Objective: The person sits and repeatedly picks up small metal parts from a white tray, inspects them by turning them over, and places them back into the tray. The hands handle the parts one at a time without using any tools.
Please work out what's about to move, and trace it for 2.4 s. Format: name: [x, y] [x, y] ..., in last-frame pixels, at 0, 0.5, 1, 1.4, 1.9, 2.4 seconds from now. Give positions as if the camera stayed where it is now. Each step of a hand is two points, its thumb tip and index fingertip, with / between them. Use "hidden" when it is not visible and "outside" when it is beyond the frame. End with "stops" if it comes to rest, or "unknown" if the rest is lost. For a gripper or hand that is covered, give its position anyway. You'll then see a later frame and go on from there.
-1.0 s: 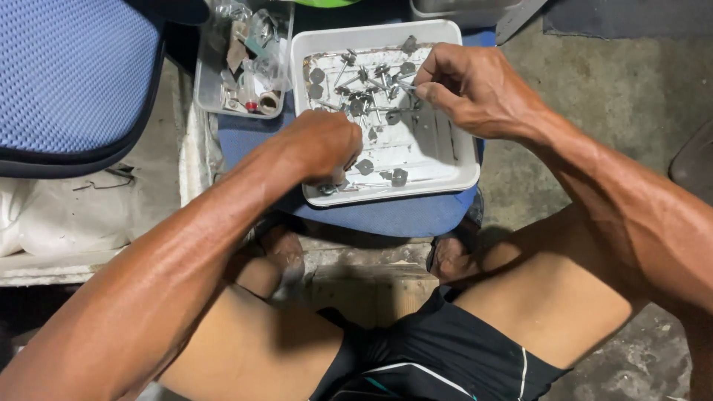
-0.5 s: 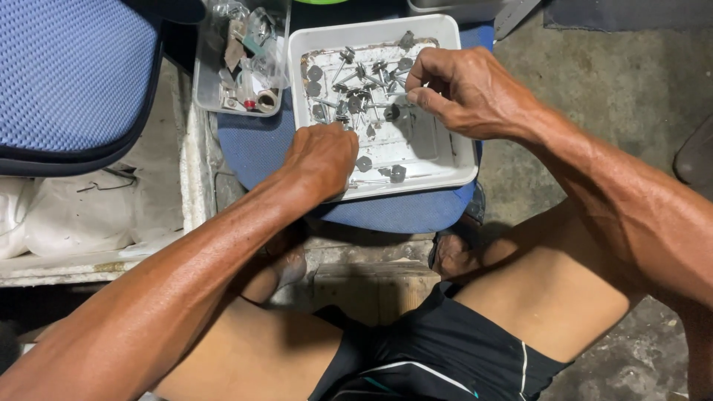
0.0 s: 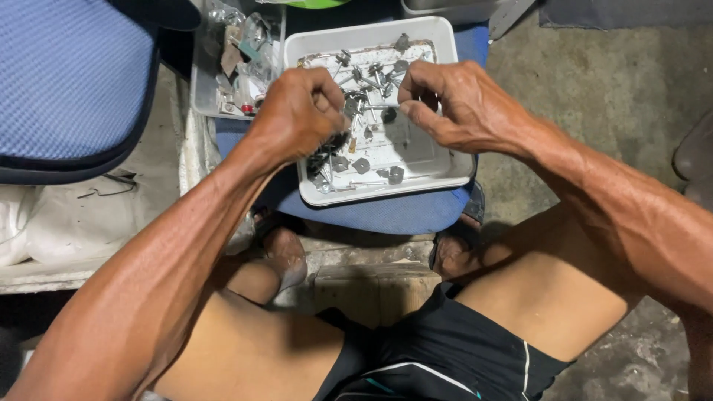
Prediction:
silver metal nail: [385, 107] [377, 108] [384, 77] [385, 65] hidden hidden
small dark washer: hidden [365, 102] [382, 71] [389, 54] hidden hidden
left hand: [329, 123]/[338, 114] [361, 105]/[358, 98] [374, 76]/[381, 75] [388, 58]/[383, 57] [356, 93]/[337, 79] [349, 67]/[351, 84]
right hand: [407, 102]/[413, 107] [395, 110]/[396, 117] [396, 78]/[394, 84] [383, 67]/[394, 64] [415, 75]/[423, 64] [426, 95]/[406, 98]

